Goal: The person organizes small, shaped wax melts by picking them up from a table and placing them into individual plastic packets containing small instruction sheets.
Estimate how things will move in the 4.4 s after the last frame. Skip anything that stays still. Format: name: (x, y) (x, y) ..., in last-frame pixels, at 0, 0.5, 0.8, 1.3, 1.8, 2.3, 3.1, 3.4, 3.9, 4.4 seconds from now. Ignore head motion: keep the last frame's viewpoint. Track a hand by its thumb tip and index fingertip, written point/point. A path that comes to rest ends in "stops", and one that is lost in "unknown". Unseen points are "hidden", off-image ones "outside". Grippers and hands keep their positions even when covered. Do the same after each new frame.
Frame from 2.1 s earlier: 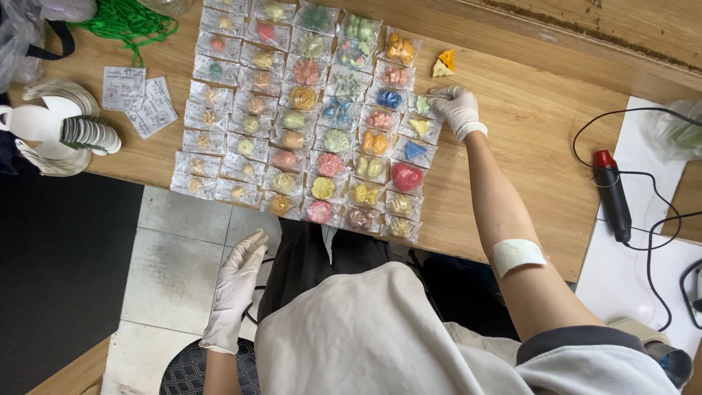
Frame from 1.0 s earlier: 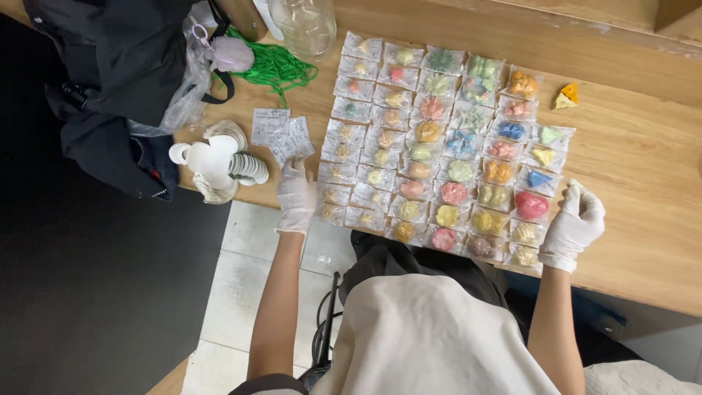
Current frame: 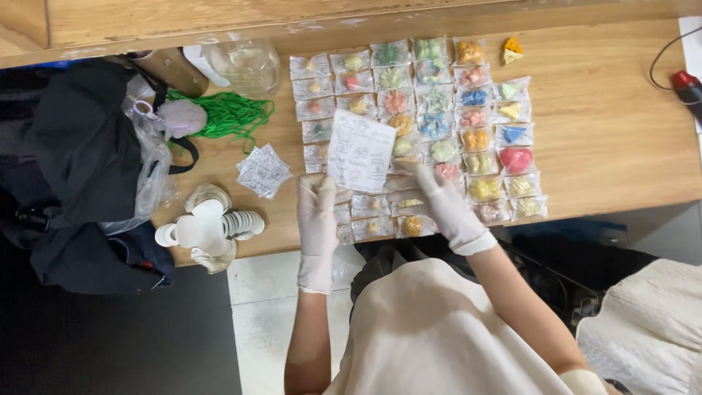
printed plastic packet: (361, 151) (417, 160) (412, 179) (457, 212) (507, 186) (502, 177) (495, 154) (499, 165) (504, 161) (473, 173)
left hand: (326, 180)/(329, 183) (379, 188)/(376, 188) (405, 176)/(406, 165) (449, 213)/(452, 204) (485, 173)/(463, 147) (486, 187)/(472, 155) (488, 171)/(463, 146) (479, 179)/(465, 145) (464, 173)/(454, 145) (461, 184)/(453, 147)
right hand: (423, 163)/(403, 163) (435, 171)/(433, 178) (438, 186)/(454, 164) (468, 209)/(467, 190) (502, 184)/(498, 180) (508, 186)/(506, 174) (494, 190)/(496, 175) (499, 183)/(498, 171) (481, 191)/(481, 167) (484, 187)/(488, 173)

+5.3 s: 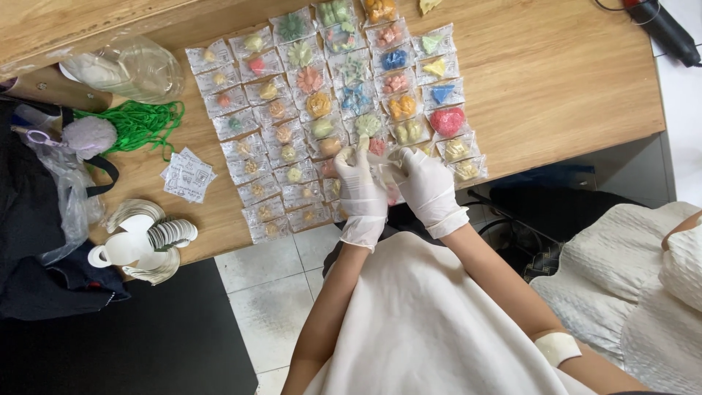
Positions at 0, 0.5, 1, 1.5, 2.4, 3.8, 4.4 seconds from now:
printed plastic packet: (382, 172) (391, 175) (396, 168) (327, 218) (340, 226) (337, 232) (334, 234)
left hand: (367, 172)/(361, 135) (357, 146)/(385, 156) (367, 142)/(375, 134) (296, 214)/(310, 202) (305, 218)/(318, 205) (304, 223)/(318, 210) (298, 227)/(312, 215)
right hand: (392, 164)/(397, 157) (410, 162)/(413, 157) (417, 167)/(412, 141) (445, 78)/(440, 68) (436, 65)/(431, 52) (443, 34)/(429, 16) (440, 20)/outside

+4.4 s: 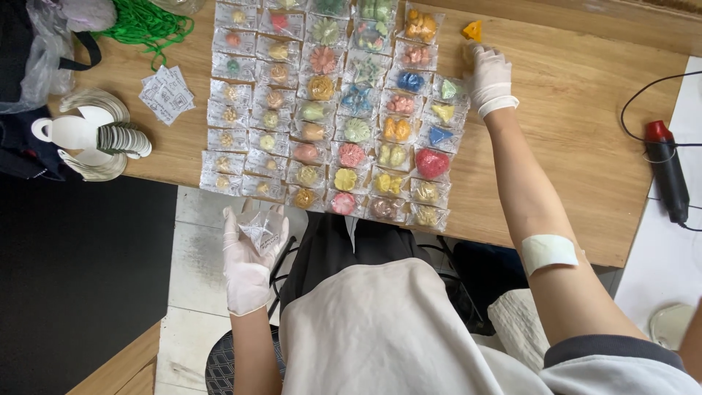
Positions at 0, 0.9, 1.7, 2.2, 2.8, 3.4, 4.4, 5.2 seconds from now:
printed plastic packet: (259, 230) (228, 172) (222, 166) (262, 156) (251, 176) (280, 219) (300, 218) (311, 206)
pale yellow triangular wax melt: (468, 53) (337, 200) (254, 199) (288, 192) (281, 193) (283, 214) (274, 226) (293, 221)
left hand: (223, 210)/(249, 202) (181, 167)/(201, 140) (205, 184)/(196, 145) (235, 174)/(241, 169) (219, 196)/(214, 146) (266, 203)/(280, 198) (287, 194)/(308, 186) (291, 198)/(302, 190)
right hand: (465, 73)/(469, 43) (338, 181)/(331, 180) (265, 195)/(259, 183) (305, 192)/(298, 183) (293, 200)/(295, 191) (297, 216)/(304, 214) (328, 220)/(304, 201) (336, 213)/(337, 210)

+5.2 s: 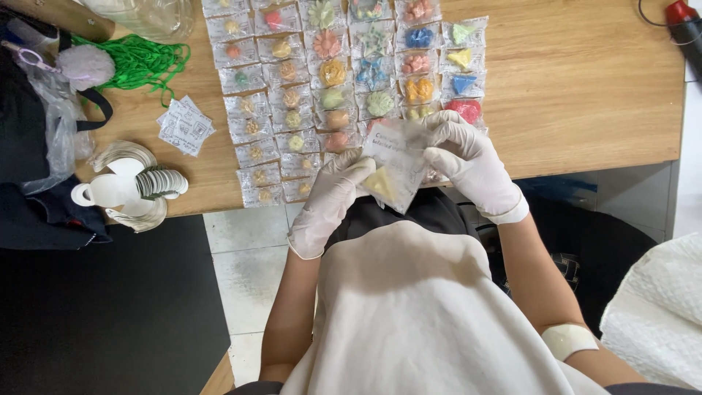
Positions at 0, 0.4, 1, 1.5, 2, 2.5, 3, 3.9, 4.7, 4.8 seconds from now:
printed plastic packet: (393, 162) (397, 154) (385, 168) (386, 214) (384, 230) (385, 240) (388, 226) (399, 168) outside outside
pale yellow triangular wax melt: (380, 182) (386, 175) (385, 185) (386, 226) (387, 242) (389, 245) (386, 229) (402, 169) outside outside
left hand: (367, 164)/(373, 155) (370, 158)/(371, 151) (371, 165)/(355, 148) (375, 207)/(378, 199) (372, 230)/(371, 230) (375, 230)/(374, 212) (384, 232)/(383, 223) (399, 187)/(376, 139) (365, 191)/(339, 177) (364, 190)/(341, 177)
right hand: (427, 156)/(426, 152) (429, 141)/(435, 132) (412, 158)/(413, 150) (404, 213)/(398, 201) (398, 224)/(394, 222) (395, 230)/(394, 222) (406, 225)/(393, 216) (423, 165)/(413, 156) outside outside

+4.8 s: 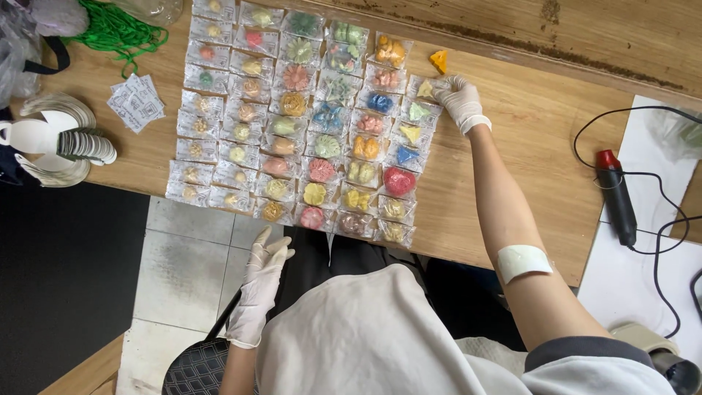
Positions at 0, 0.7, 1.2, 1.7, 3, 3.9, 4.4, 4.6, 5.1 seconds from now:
printed plastic packet: (426, 89) (395, 105) stops
pale yellow triangular wax melt: (426, 89) (394, 105) stops
orange triangular wax melt: (439, 61) (439, 61) (438, 71) (419, 203) (331, 232) stops
printed plastic packet: (136, 103) (136, 103) (136, 103) (136, 103) (130, 113) (189, 167) (224, 220) (222, 178) (237, 202)
left hand: (284, 249)/(269, 228) (282, 254)/(267, 234) (252, 270)/(238, 252) (149, 184)/(139, 168) (131, 140)/(123, 133) (120, 174)/(138, 167) (186, 213)/(193, 205) (176, 193)/(178, 184) (221, 234)/(218, 201)
right hand: (432, 92)/(436, 83) (434, 78)/(450, 69) (437, 77)/(445, 64) (423, 202)/(434, 189) (353, 266)/(370, 253) (239, 253)/(234, 235) (184, 233)/(204, 198) (222, 230)/(249, 201) (210, 237)/(229, 217)

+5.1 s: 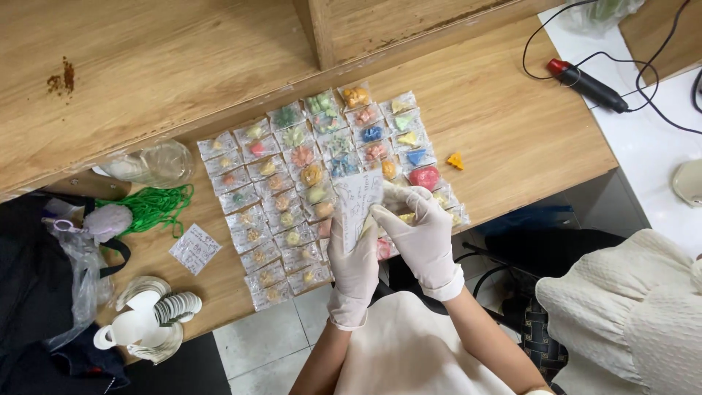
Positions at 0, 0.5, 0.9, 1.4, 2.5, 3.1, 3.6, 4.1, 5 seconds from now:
printed plastic packet: (358, 206) (359, 181) (382, 173) (377, 184) (367, 188) (365, 185) (364, 184) (363, 185) (387, 195)
left hand: (371, 222)/(354, 200) (344, 212)/(322, 206) (437, 285)/(405, 237) (472, 259)/(432, 223) (384, 196)/(355, 172) (365, 175)/(335, 146) (366, 177)/(349, 144) (354, 177)/(338, 145) (387, 202)/(345, 169)
right hand: (378, 208)/(384, 184) (409, 183)/(404, 177) (419, 168)/(422, 168) (421, 174)/(432, 159) (398, 216)/(388, 197) (384, 207)/(387, 188) (380, 195)/(383, 183) (380, 198)/(384, 195) (408, 193)/(417, 189)

